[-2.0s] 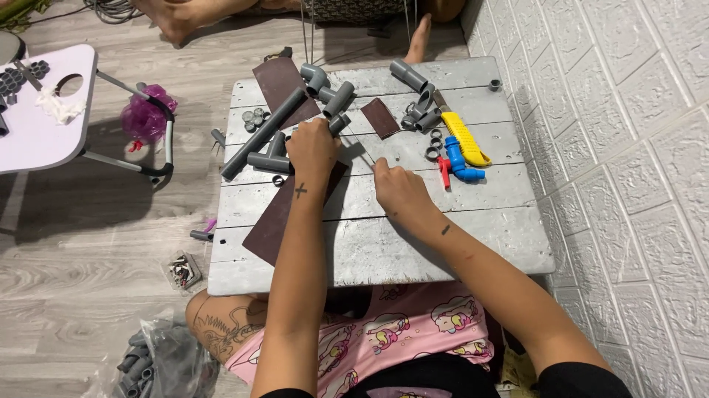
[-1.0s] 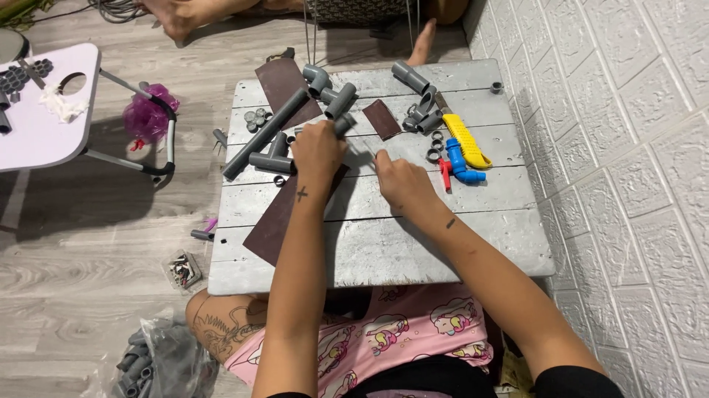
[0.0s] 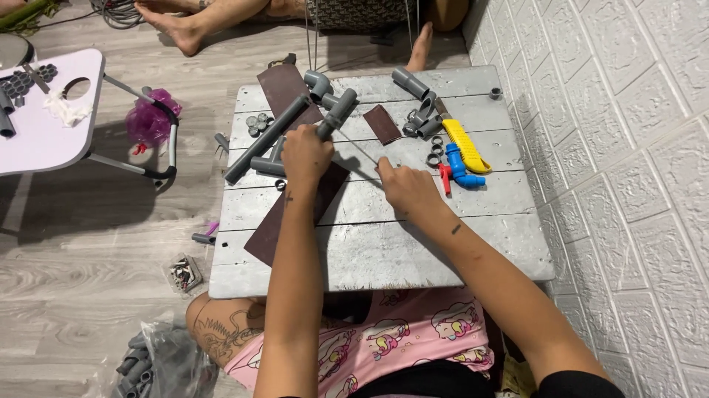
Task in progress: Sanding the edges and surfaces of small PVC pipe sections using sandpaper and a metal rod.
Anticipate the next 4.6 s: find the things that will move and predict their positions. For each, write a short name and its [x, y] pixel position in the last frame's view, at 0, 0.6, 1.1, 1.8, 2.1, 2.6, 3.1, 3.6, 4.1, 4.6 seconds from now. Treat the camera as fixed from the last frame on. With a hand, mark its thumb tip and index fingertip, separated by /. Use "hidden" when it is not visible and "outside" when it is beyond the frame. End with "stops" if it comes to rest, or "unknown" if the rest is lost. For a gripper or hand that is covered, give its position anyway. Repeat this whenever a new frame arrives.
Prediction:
short gray PVC pipe: [325, 129] [328, 131] [339, 136] [317, 127] [336, 130] [316, 125] [323, 122] [319, 121] [339, 125] [342, 113]
long metal blade with black handle: [359, 147] [358, 147] [359, 142] [360, 151] [361, 149] [360, 150] [361, 147] [361, 149] [364, 143] [372, 136]
left hand: [326, 147]/[322, 145] [326, 148]/[321, 145] [331, 149]/[325, 142] [323, 145]/[313, 139] [336, 149]/[327, 143] [317, 143]/[311, 136] [323, 139]/[314, 135] [317, 138]/[311, 134] [331, 134]/[326, 135] [354, 123]/[333, 119]
right hand: [390, 174]/[387, 173] [390, 174]/[386, 175] [387, 170]/[385, 170] [388, 170]/[385, 171] [389, 170]/[388, 172] [390, 171]/[388, 178] [388, 171]/[389, 176] [381, 171]/[388, 179] [381, 166]/[390, 174] [385, 159]/[395, 164]

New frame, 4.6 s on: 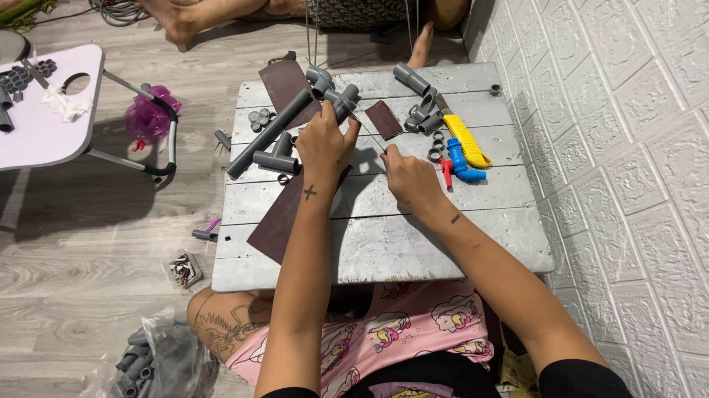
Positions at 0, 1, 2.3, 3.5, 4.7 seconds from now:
short gray PVC pipe: [341, 111] [346, 111] [340, 119] [344, 126] [357, 128]
long metal blade with black handle: [371, 134] [386, 90] [365, 135] [358, 131] [365, 126]
left hand: [353, 121]/[332, 117] [362, 118]/[344, 116] [354, 128]/[361, 115] [355, 114]/[346, 143] [357, 129]/[354, 142]
right hand: [383, 156]/[393, 162] [400, 141]/[395, 153] [385, 161]/[379, 172] [376, 167]/[366, 179] [376, 167]/[368, 181]

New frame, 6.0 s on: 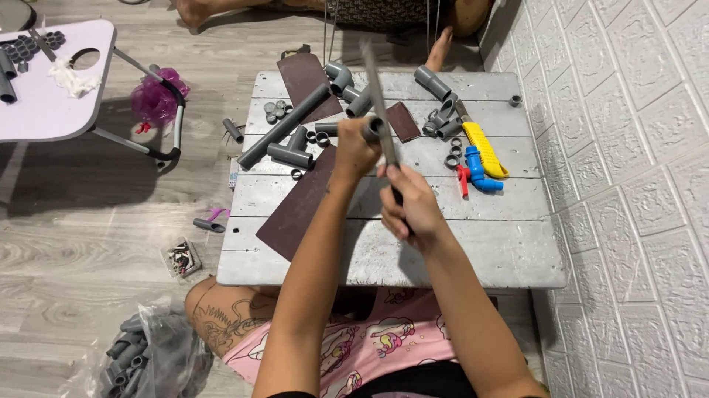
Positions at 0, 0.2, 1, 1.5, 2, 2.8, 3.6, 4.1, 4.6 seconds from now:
short gray PVC pipe: [373, 129] [378, 132] [356, 119] [342, 114] [331, 110] [338, 113] [353, 114] [379, 130] [377, 127]
long metal blade with black handle: [383, 127] [388, 117] [368, 132] [358, 128] [354, 144] [358, 136] [446, 122] [402, 118] [401, 127]
left hand: [382, 131]/[376, 142] [387, 133]/[381, 140] [364, 118]/[351, 137] [357, 106]/[349, 134] [348, 112]/[340, 130] [351, 115]/[343, 133] [367, 115]/[362, 134] [400, 138]/[385, 137] [400, 142]/[384, 144]
right hand: [395, 164]/[380, 173] [394, 157]/[382, 165] [373, 171]/[361, 181] [369, 160]/[357, 171] [366, 177]/[358, 188] [372, 171]/[362, 182] [445, 189]/[427, 199] [423, 134]/[421, 134] [423, 142]/[420, 141]

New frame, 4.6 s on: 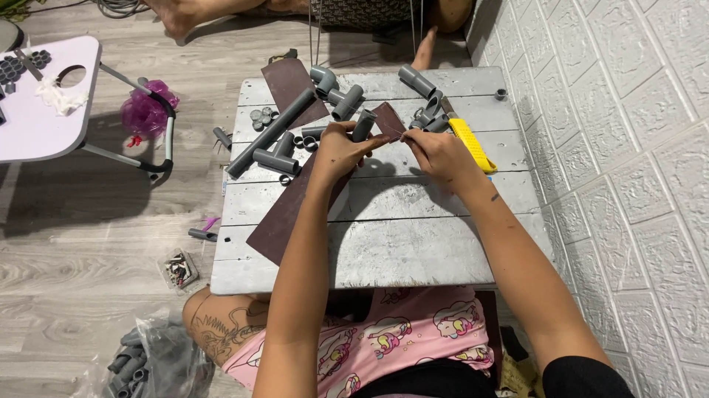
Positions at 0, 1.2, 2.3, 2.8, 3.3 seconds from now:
short gray PVC pipe: [362, 126] [347, 133] [345, 129] [333, 128] [331, 126]
long metal blade with black handle: [385, 125] [365, 142] [359, 135] [360, 141] [364, 140]
left hand: [385, 140]/[370, 143] [348, 142]/[338, 154] [345, 143]/[338, 150] [342, 149]/[334, 148] [338, 139]/[335, 146]
right hand: [408, 139]/[406, 137] [396, 169]/[393, 167] [397, 166]/[392, 163] [395, 166]/[392, 162] [403, 163]/[398, 162]

